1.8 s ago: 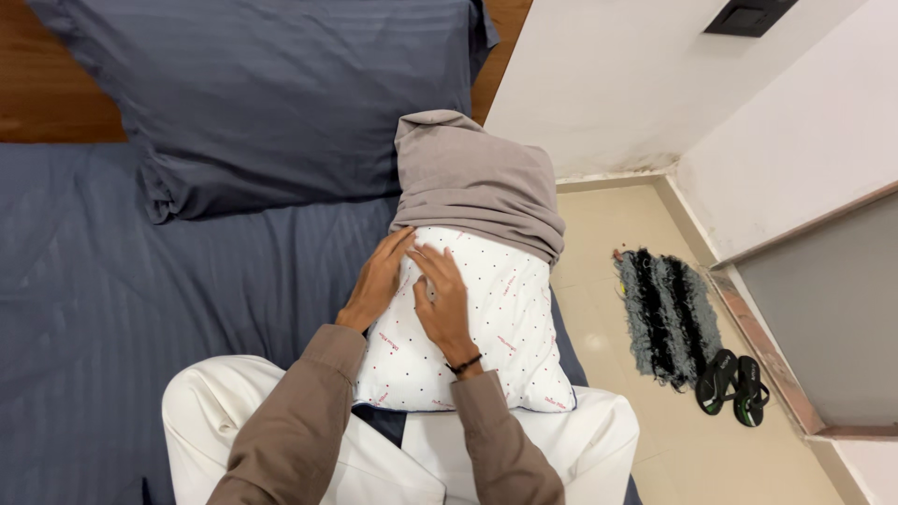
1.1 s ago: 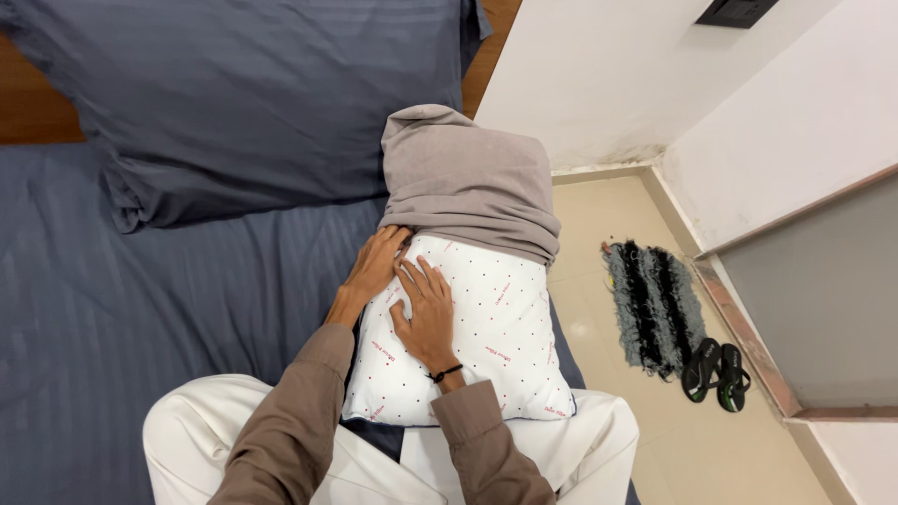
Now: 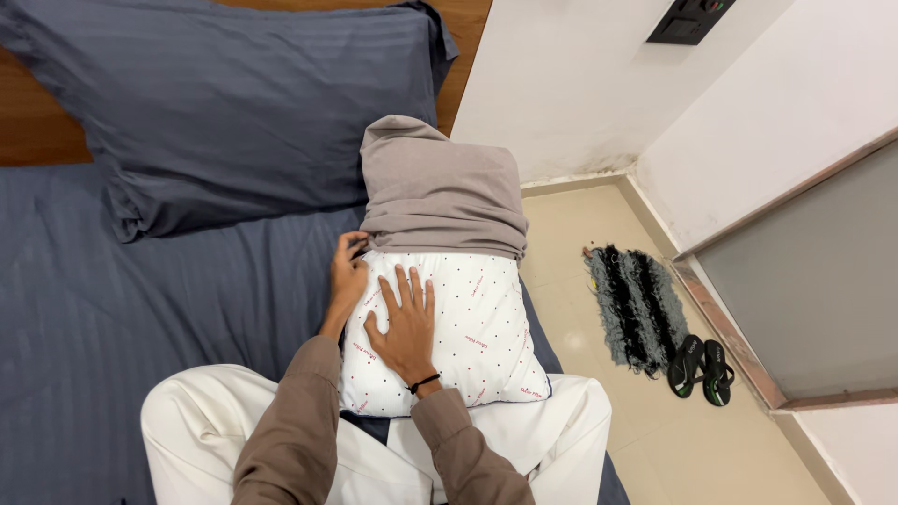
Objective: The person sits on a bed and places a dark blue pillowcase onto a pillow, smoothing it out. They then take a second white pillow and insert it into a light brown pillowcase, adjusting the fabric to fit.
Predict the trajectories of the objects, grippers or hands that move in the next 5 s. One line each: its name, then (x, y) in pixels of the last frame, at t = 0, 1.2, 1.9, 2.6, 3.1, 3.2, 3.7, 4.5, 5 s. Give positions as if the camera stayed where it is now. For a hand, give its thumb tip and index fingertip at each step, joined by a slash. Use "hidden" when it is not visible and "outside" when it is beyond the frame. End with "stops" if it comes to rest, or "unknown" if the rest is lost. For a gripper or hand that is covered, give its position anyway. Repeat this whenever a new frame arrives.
white dotted pillow: (443, 325) (449, 329) (450, 334) (434, 319) (427, 331) (428, 332) (428, 336) (431, 336) (434, 356)
light brown pillowcase: (442, 194) (444, 196) (437, 200) (437, 196) (440, 205) (443, 205) (438, 207) (441, 210) (442, 226)
left hand: (368, 259)/(366, 236) (374, 273)/(367, 248) (376, 276)/(387, 259) (503, 258)/(507, 250) (489, 290)/(492, 286) (485, 294)/(492, 286) (361, 285)/(360, 255) (361, 289)/(362, 268) (378, 297)/(385, 280)
right hand: (372, 314)/(381, 277) (389, 330)/(392, 294) (420, 329)/(442, 286) (494, 300)/(497, 288) (504, 309)/(493, 300) (513, 309)/(507, 295) (506, 280)/(512, 269) (513, 296)/(516, 284) (506, 315)/(504, 282)

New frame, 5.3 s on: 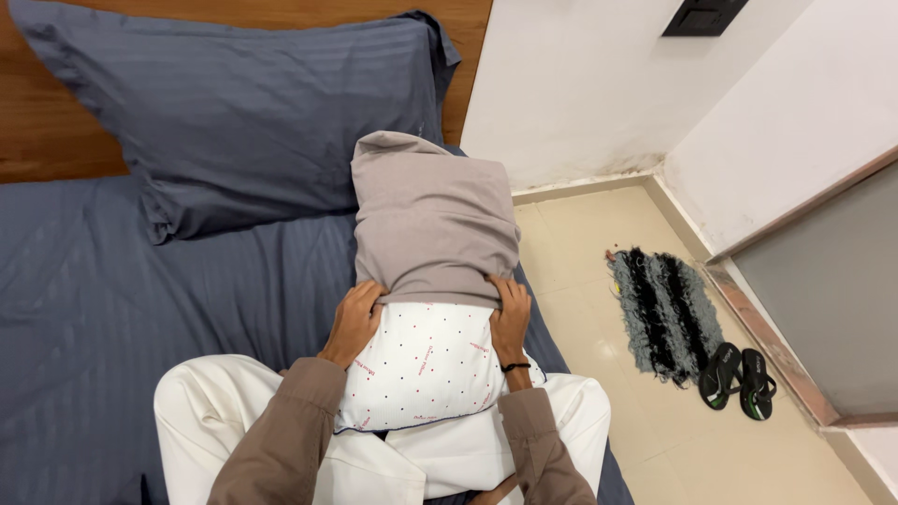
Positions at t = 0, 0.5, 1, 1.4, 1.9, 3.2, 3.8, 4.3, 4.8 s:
white dotted pillow: (428, 353) (428, 371) (427, 378) (425, 382) (431, 400) (436, 374) (441, 366) (433, 366) (432, 363)
light brown pillowcase: (434, 224) (432, 242) (433, 248) (423, 249) (419, 265) (444, 248) (440, 239) stops
left hand: (377, 305)/(383, 293) (368, 316)/(370, 310) (370, 283)/(372, 283) (371, 272)/(362, 257) (366, 281)/(365, 287) (367, 272)/(365, 271) (399, 322)/(396, 300) (402, 326)/(408, 305) (361, 316)/(352, 295)
right hand: (502, 311)/(490, 278) (497, 320)/(496, 299) (509, 296)/(506, 292) (496, 281)/(499, 262) (512, 279)/(511, 275) (535, 284)/(531, 288) (498, 303)/(515, 267) (448, 334)/(440, 316) (439, 339)/(439, 328)

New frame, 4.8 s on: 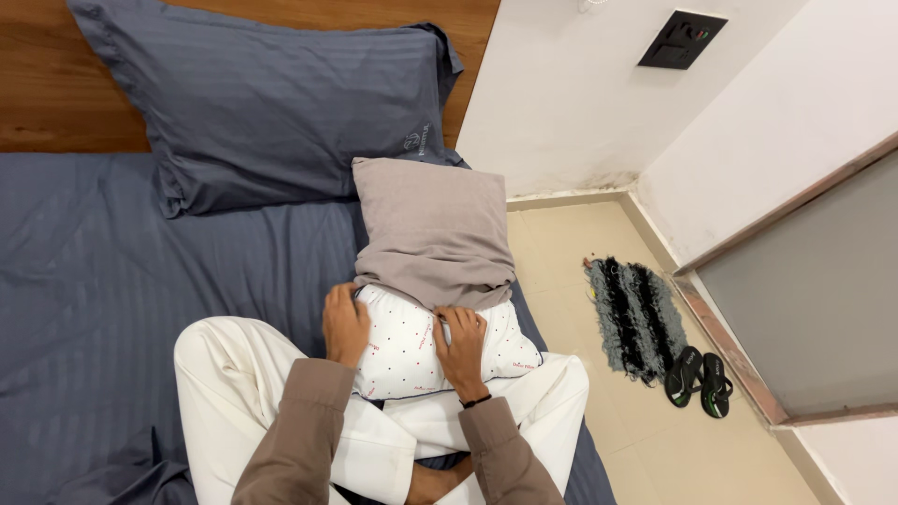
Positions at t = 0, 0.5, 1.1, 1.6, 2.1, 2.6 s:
white dotted pillow: (428, 344) (434, 339) (432, 338) (439, 324) (441, 317) (448, 322)
light brown pillowcase: (434, 233) (436, 235) (432, 232) (498, 206) (457, 212) (455, 218)
left hand: (362, 302)/(354, 282) (365, 288)/(371, 268) (371, 298)/(357, 272) (394, 265)/(407, 230) (381, 276)/(386, 253) (388, 282)/(394, 270)
right hand: (436, 320)/(436, 310) (362, 391)/(364, 320) (495, 300)/(509, 265) (512, 302)/(524, 279) (502, 289)/(520, 270) (414, 330)/(422, 296)

